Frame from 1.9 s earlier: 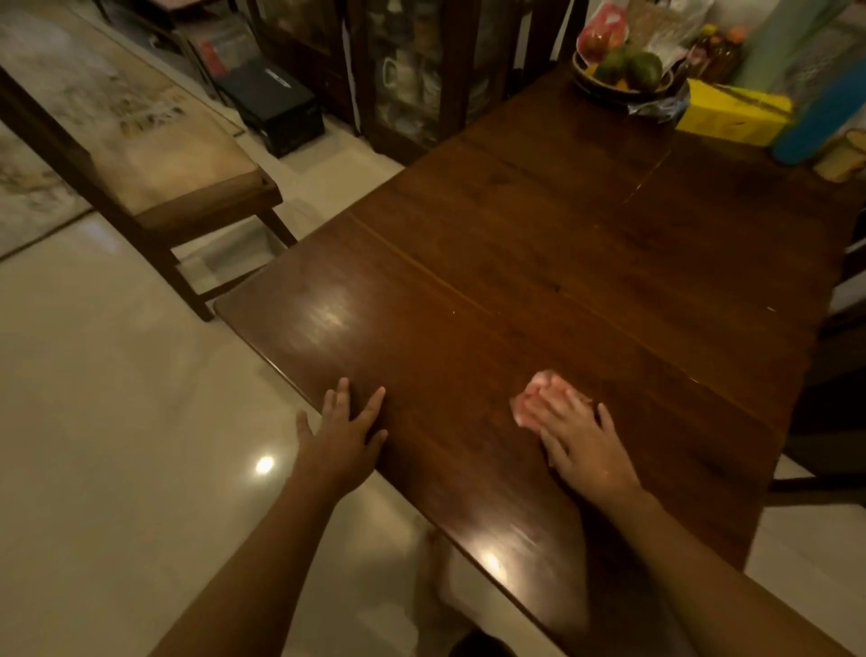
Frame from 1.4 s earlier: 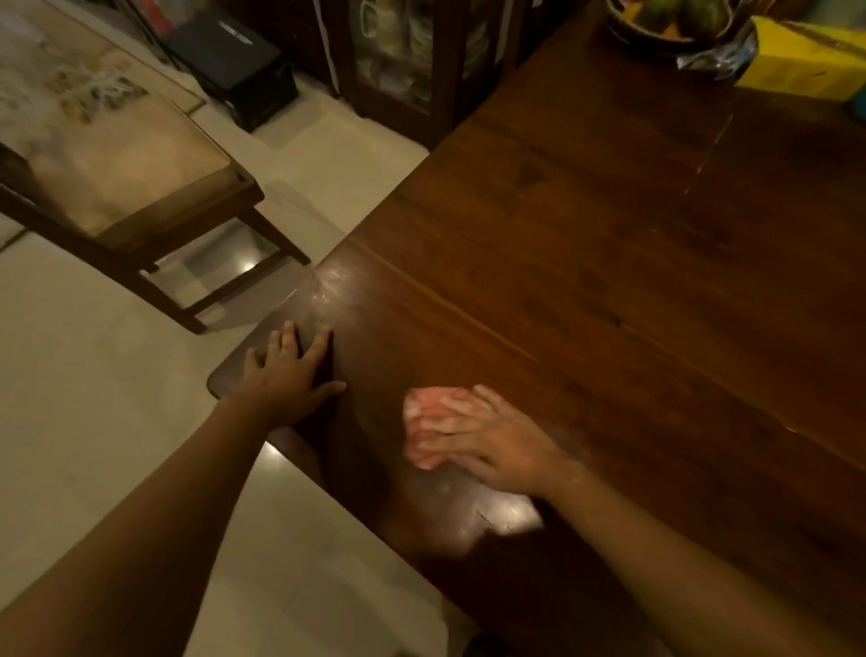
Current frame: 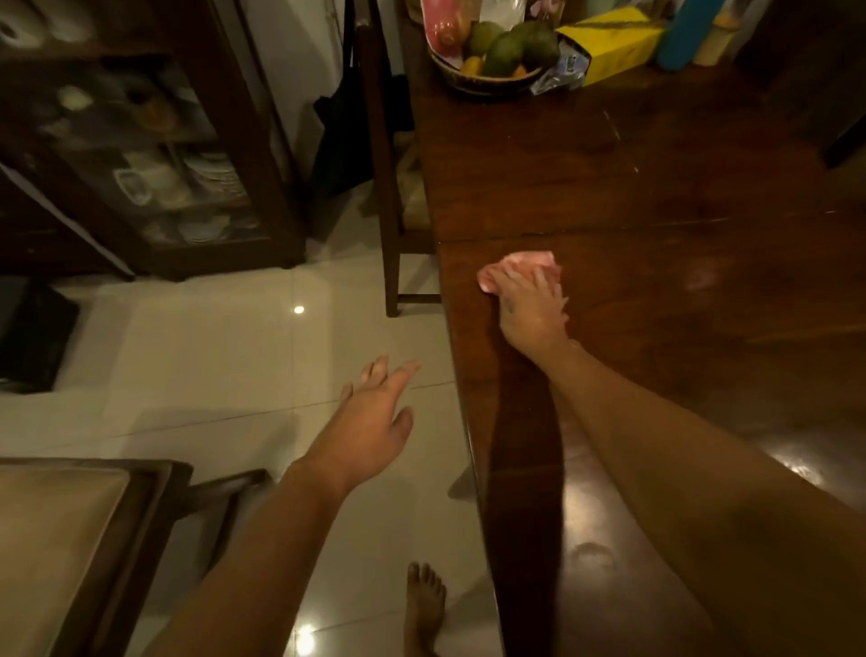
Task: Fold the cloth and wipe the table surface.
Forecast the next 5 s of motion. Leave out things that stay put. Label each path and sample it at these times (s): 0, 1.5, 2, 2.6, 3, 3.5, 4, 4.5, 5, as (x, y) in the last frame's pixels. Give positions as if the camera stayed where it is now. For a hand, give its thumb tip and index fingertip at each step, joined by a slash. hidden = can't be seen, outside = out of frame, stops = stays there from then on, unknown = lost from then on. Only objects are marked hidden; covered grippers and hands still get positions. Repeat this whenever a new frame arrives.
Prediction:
pink cloth: (522, 274) (549, 159) (498, 116) (419, 98) (432, 96) (440, 121) (479, 134) (454, 101) (466, 107)
left hand: (409, 404)/(420, 353) (433, 166)/(449, 152) stops
right hand: (505, 299)/(493, 272) (526, 169)/(535, 151) (490, 131)/(487, 116) (418, 120)/(403, 105) (430, 115)/(418, 99) (448, 143)/(430, 129) (486, 154)/(467, 134) (443, 120)/(445, 94) (460, 124)/(458, 99)

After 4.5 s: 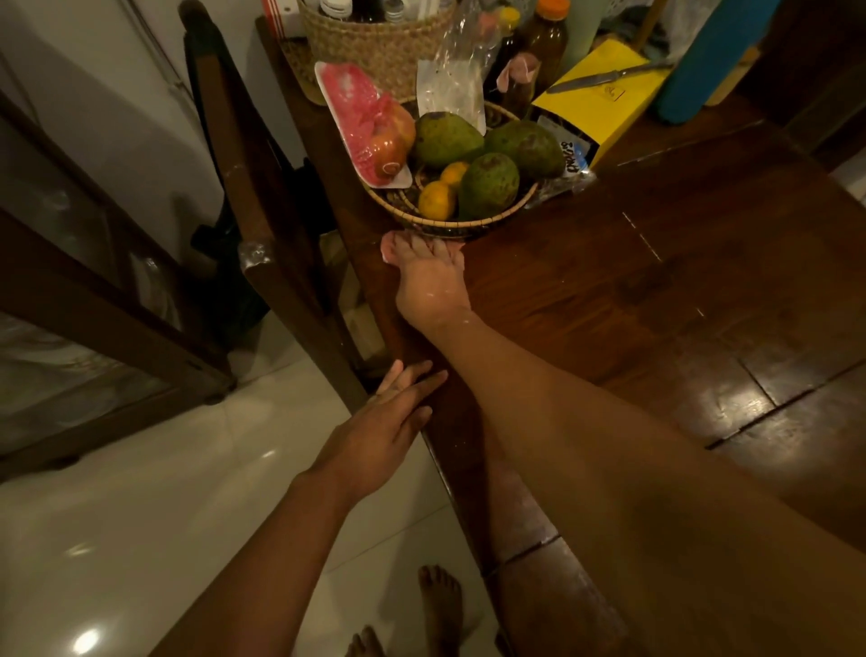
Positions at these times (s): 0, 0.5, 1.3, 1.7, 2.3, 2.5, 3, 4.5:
pink cloth: (417, 248) (442, 265) (460, 359) (408, 422) (504, 516) (545, 502) outside outside
left hand: (428, 406)/(446, 372) (431, 409)/(447, 373) (379, 331)/(399, 282) (365, 337)/(402, 291) (435, 395)/(445, 348) (471, 455)/(488, 407) (515, 559)/(539, 503) outside
right hand: (408, 281)/(399, 236) (440, 293)/(426, 252) (492, 387)/(449, 360) (447, 450)/(401, 453) (547, 571)/(494, 538) (543, 573)/(508, 510) outside outside

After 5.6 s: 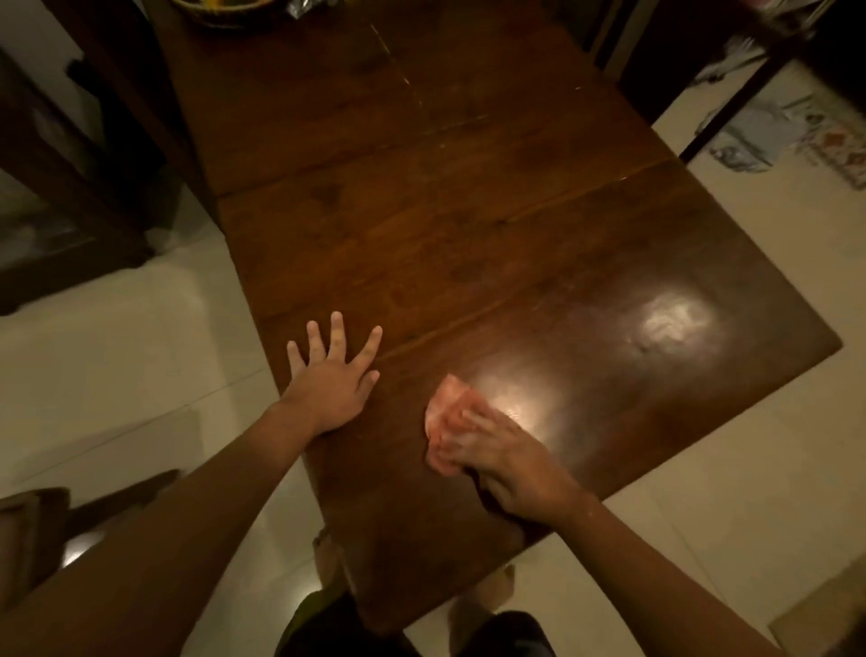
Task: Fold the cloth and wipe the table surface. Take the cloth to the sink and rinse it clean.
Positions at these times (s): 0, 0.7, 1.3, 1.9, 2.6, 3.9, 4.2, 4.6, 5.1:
pink cloth: (455, 424) (442, 334) (545, 332) (727, 279) outside outside outside outside outside
left hand: (379, 367)/(375, 324) (357, 368)/(367, 331) (391, 356)/(383, 322) (654, 348)/(630, 311) (801, 143)/(781, 108) outside outside outside outside
right hand: (483, 465)/(443, 441) (448, 376)/(418, 342) (573, 360)/(538, 349) (737, 316)/(715, 298) outside outside outside outside outside

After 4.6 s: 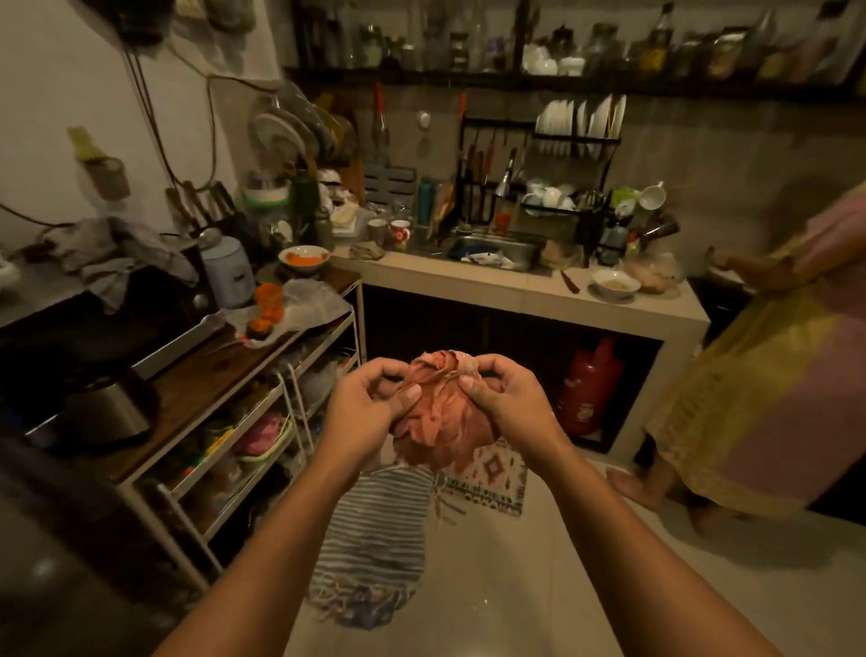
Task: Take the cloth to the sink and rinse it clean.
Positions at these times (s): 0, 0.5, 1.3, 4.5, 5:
pink cloth: (441, 409) (440, 276) (479, 212) (506, 204) (506, 202)
left hand: (414, 393)/(416, 380) (428, 255)/(433, 244) (470, 193)/(472, 190) unknown
right hand: (465, 379)/(462, 372) (462, 260)/(455, 251) (502, 205)/(499, 201) (509, 199)/(508, 196) (508, 196)/(508, 196)

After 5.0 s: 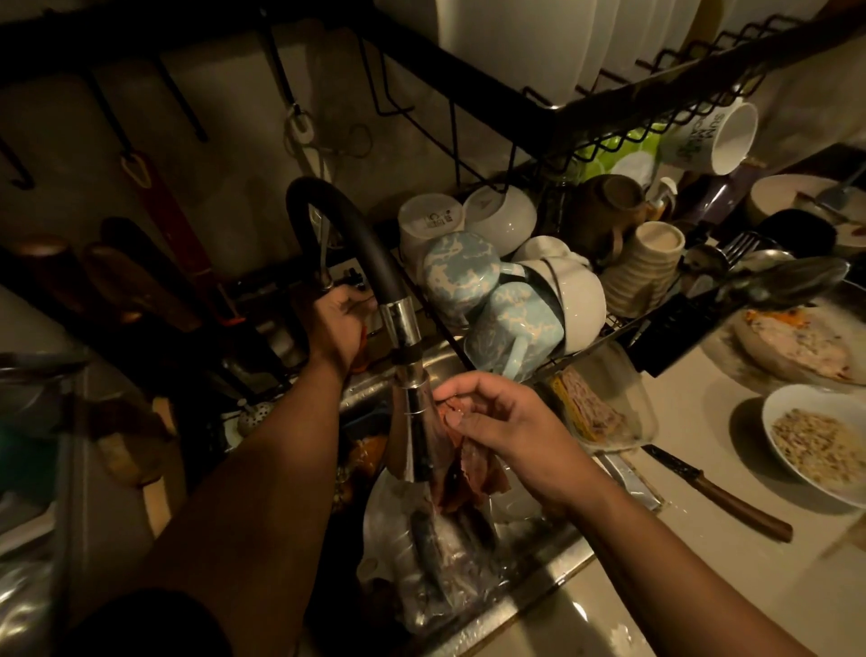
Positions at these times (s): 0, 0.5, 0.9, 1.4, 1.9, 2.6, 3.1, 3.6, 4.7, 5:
pink cloth: (468, 455) (463, 464) (431, 503) (424, 530) (415, 503) (421, 502) (416, 501) (420, 508) (422, 499) (425, 517)
right hand: (449, 416)/(435, 397) (446, 421)/(434, 404) (441, 451)/(429, 436) (423, 487)/(419, 489) (427, 489)/(422, 482) (412, 510)/(419, 481) (428, 478)/(422, 483) (427, 484)/(426, 493) (435, 475)/(436, 470) (440, 504)/(435, 501)

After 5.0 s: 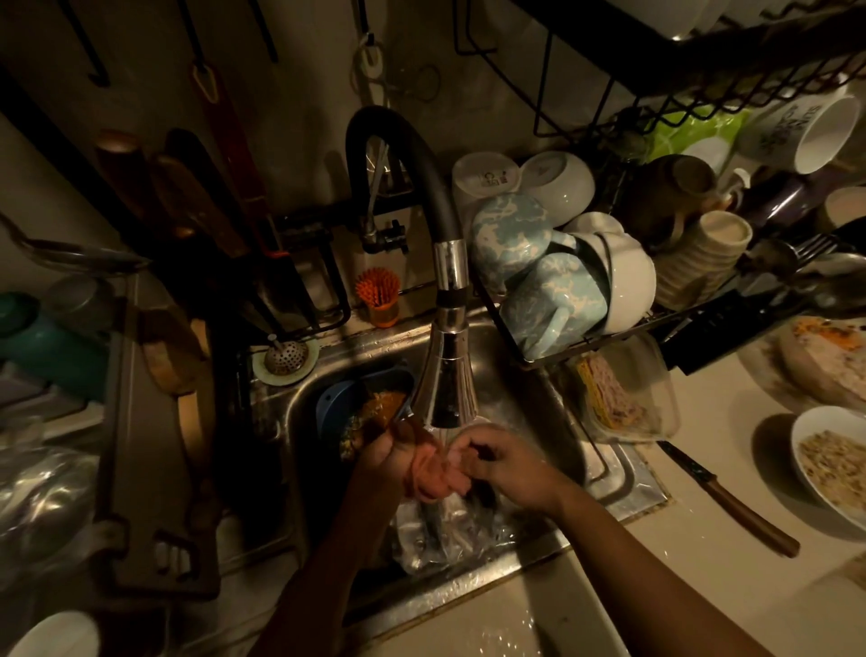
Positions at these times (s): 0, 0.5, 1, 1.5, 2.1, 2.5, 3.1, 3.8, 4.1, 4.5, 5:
pink cloth: (436, 470) (443, 451) (449, 463) (439, 474) (434, 460) (455, 463) (463, 455) (446, 463) stops
left hand: (418, 429)/(431, 435) (400, 415)/(425, 429) (452, 467)/(446, 430) (425, 451)/(433, 452) (444, 433)/(434, 427) (454, 451)/(458, 436) (447, 451)/(454, 448) (435, 442)/(442, 450) (445, 456)/(457, 455) (437, 454)/(446, 447) (409, 421)/(417, 412)
right hand: (451, 461)/(447, 458) (473, 413)/(469, 425) (448, 432)/(448, 416) (465, 459)/(460, 450) (450, 439)/(445, 447) (457, 456)/(458, 420) (453, 462)/(448, 418) (458, 460)/(459, 431) (454, 450)/(448, 435) (456, 458)/(451, 439) (439, 450)/(450, 435)

